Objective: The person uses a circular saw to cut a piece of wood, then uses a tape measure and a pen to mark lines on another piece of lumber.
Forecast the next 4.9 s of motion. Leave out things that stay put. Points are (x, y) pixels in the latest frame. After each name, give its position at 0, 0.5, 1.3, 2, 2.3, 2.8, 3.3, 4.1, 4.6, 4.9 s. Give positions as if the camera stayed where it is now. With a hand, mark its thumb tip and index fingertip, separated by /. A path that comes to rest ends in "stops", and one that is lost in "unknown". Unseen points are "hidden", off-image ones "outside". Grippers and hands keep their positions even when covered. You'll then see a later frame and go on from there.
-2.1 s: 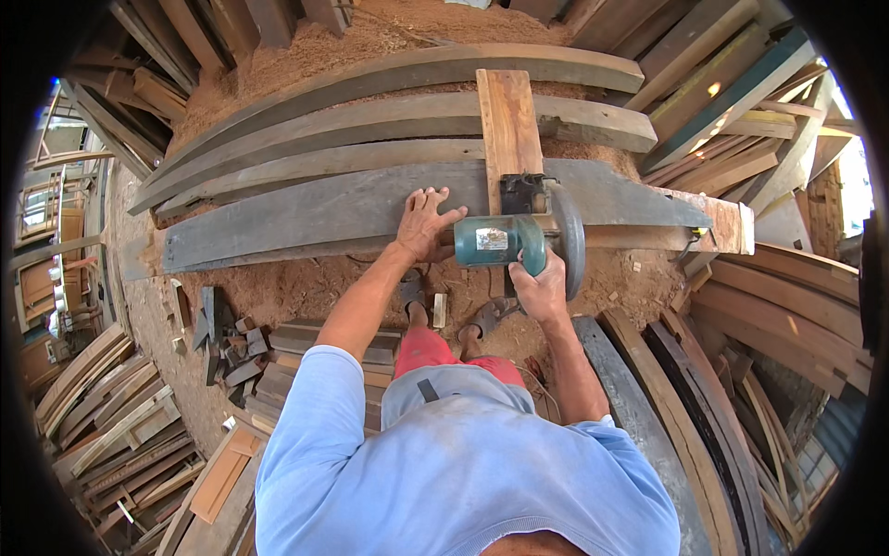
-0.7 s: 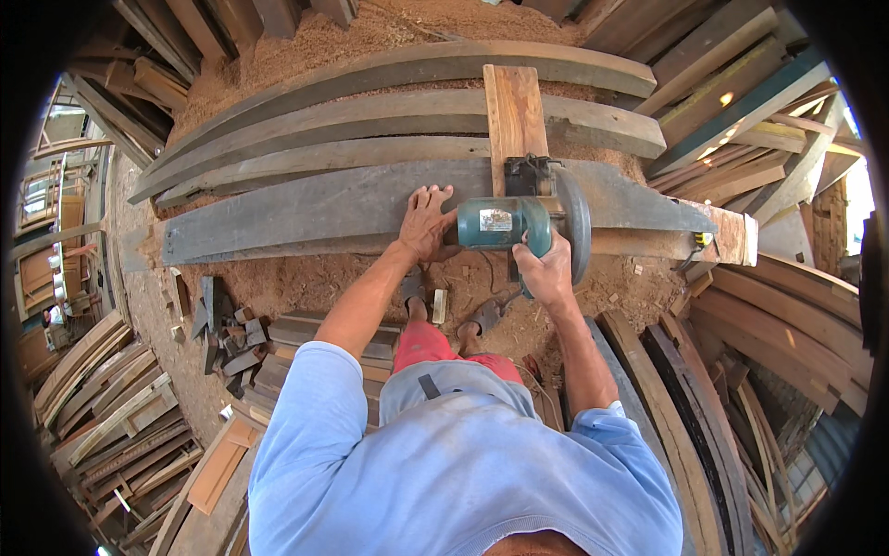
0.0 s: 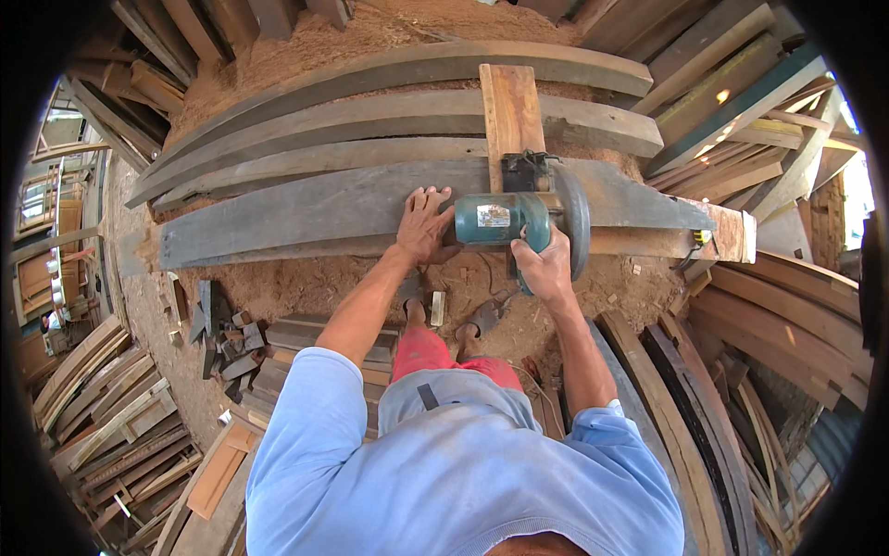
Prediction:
teal circular saw: (525, 217) (524, 213) (524, 203) (524, 192) (524, 189) (522, 185) (521, 178) (519, 167) (519, 157) (517, 155)
right hand: (516, 242)/(522, 239) (515, 237)/(522, 236) (518, 229)/(523, 226) (517, 218)/(523, 216) (517, 214)/(523, 213) (516, 209)/(521, 208) (517, 200)/(521, 200) (514, 187)/(517, 183) (514, 171)/(518, 167) (507, 169)/(509, 159)

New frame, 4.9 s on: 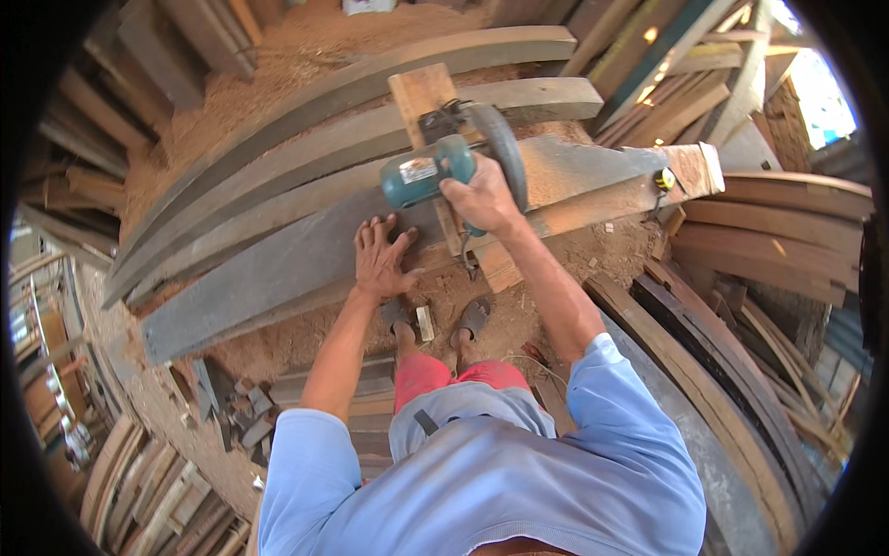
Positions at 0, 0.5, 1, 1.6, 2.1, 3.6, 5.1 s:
teal circular saw: (453, 164) (450, 158) (453, 154) (546, 219) (593, 323) (520, 305) hidden
long grey plank: (308, 260) (287, 252) (295, 248) (286, 245) (287, 227) (209, 296) (287, 272)
tapered grey wood offcut: hidden (629, 185) (629, 185) (629, 185) (629, 185) (629, 185) (593, 179)
left hand: (415, 273)/(412, 229) (407, 271)/(405, 226) (410, 270)/(407, 225) (409, 263)/(412, 220) (398, 262)/(407, 212) (386, 278)/(385, 219) (419, 209)/(388, 185)
right hand: (446, 181)/(446, 170) (441, 179)/(444, 171) (441, 179)/(446, 167) (543, 241)/(544, 218) (594, 326)/(598, 320) (521, 299)/(527, 295) (562, 209)/(555, 208)

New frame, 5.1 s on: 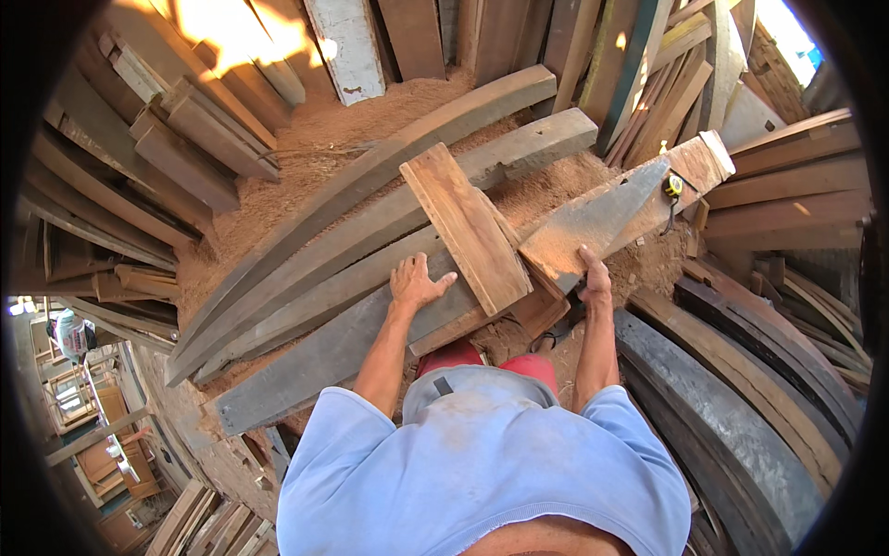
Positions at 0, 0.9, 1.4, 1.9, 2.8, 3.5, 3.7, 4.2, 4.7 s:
long grey plank: (347, 345) (334, 330) (334, 330) (334, 330) (334, 330) (334, 330) (334, 330) (334, 330) (347, 338)
tapered grey wood offcut: (590, 227) (687, 320) (637, 436) outside (276, 482) stops
wooden T-shaped saw guide: (465, 229) (465, 229) (465, 229) (465, 229) (465, 229) (465, 229) (465, 229) (465, 229) (490, 255)
left hand: (454, 278)/(422, 261) (566, 295)/(540, 269) (604, 332)/(597, 329) (420, 434)/(408, 391) (406, 423)/(415, 422) (398, 405)/(406, 404) (424, 386)/(429, 389) (415, 406)/(417, 405) (445, 359)/(437, 319)
right hand: (581, 246)/(575, 245) (620, 302)/(608, 295) (633, 320)/(619, 312) (425, 426)/(409, 372) (378, 368)/(378, 354) (391, 358)/(391, 349) (414, 335)/(416, 319) (533, 299)/(559, 276) (506, 323)/(502, 325)

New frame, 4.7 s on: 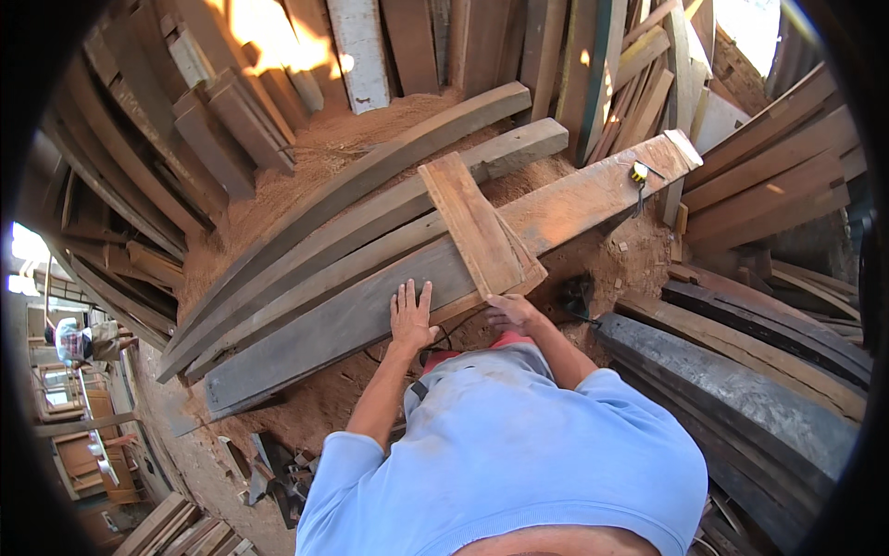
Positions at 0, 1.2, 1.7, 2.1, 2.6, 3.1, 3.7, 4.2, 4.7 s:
long grey plank: (340, 325) (345, 324) (360, 327) (358, 325) (350, 328) (313, 348) (306, 348) (301, 367) (296, 348)
wooden T-shaped saw guide: (472, 227) (591, 180) (580, 176) stops
left hand: (431, 328)/(424, 285) (499, 260)/(458, 226) (500, 262)/(484, 238) (407, 319)/(422, 323) (392, 317)/(396, 313) (329, 365)/(345, 370) (405, 354)/(406, 363) (382, 421)/(370, 446) (377, 430)/(354, 449)
right hand: (489, 293)/(487, 302) (601, 231)/(591, 240) (587, 246)/(591, 253) (516, 235)/(529, 239) (514, 229)/(539, 231) (452, 323)/(471, 330) (436, 340)/(436, 314) (425, 421)/(436, 398) (409, 353)/(420, 343)

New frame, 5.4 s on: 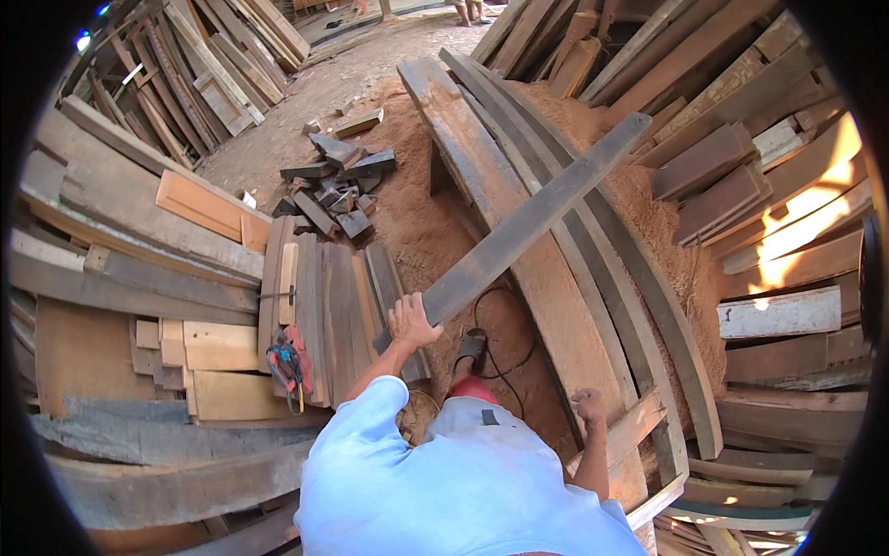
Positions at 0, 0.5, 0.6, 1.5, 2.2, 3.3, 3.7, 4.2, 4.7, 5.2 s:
long grey plank: (511, 239) (518, 242) (526, 245) (563, 271) (558, 297) (536, 259) (529, 261) (544, 292) (540, 314) (551, 340)
left hand: (439, 326)/(417, 294) (418, 325)/(401, 296) (411, 315)/(398, 285) (391, 234)/(399, 192) (389, 215)/(405, 181) (473, 189)/(445, 161) (479, 194)/(453, 212) (445, 161)/(434, 131) (444, 155)/(428, 138) (468, 175)/(453, 159)
right hand: (576, 390)/(573, 395) (602, 313)/(610, 313) (612, 291)/(626, 291) (632, 333)/(658, 299) (632, 369)/(643, 344) (604, 368)/(624, 362) (603, 357)/(621, 360) (596, 351)/(614, 358) (594, 359)/(612, 368) (599, 399)/(615, 405)

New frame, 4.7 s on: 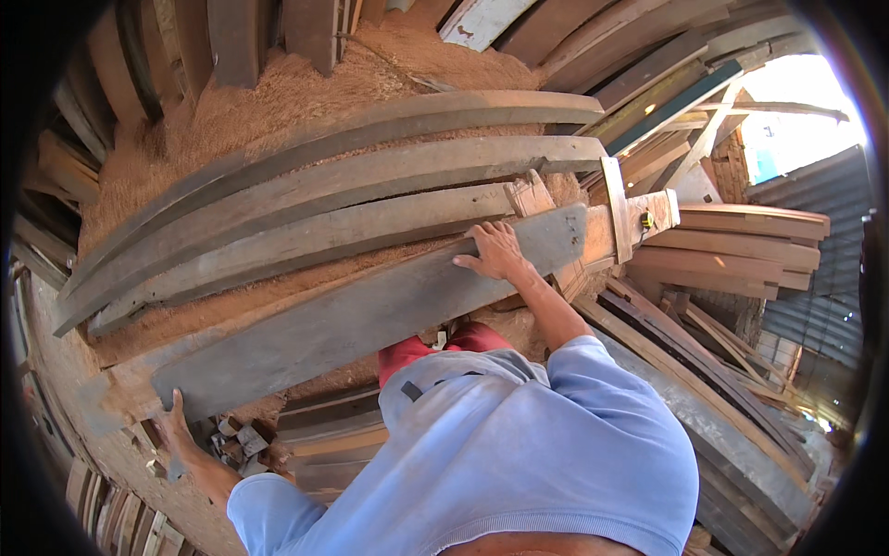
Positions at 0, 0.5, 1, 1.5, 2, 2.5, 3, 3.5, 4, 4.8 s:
long grey plank: (382, 309) (415, 299) (407, 293) (347, 296) (432, 287) (491, 263) (513, 260) (512, 262) (494, 268) (403, 286)
yellow tape measure: (647, 220) (647, 220) (647, 220) (647, 220) (647, 220) (647, 220) (647, 220) (648, 215) (646, 237) (512, 289)
thin black pen: hidden hidden hidden hidden hidden (652, 215) (652, 215) (649, 211) (650, 234) (523, 267)
left hand: (178, 388)/(160, 397) (200, 367)/(180, 373) (202, 372)/(177, 375) (227, 425)/(229, 418) (415, 271)/(397, 241) (546, 244)/(546, 212) (548, 245)/(541, 216) (546, 246)/(539, 219) (546, 246)/(542, 218) (436, 299)/(437, 268)
right hand: (457, 260)/(471, 231) (499, 255)/(509, 229) (493, 245)/(502, 221) (509, 231)/(510, 210) (471, 260)/(476, 231) (632, 249)/(632, 245) (643, 224)/(644, 220) (630, 215)/(642, 220) (631, 238)/(622, 233) (496, 265)/(490, 263)

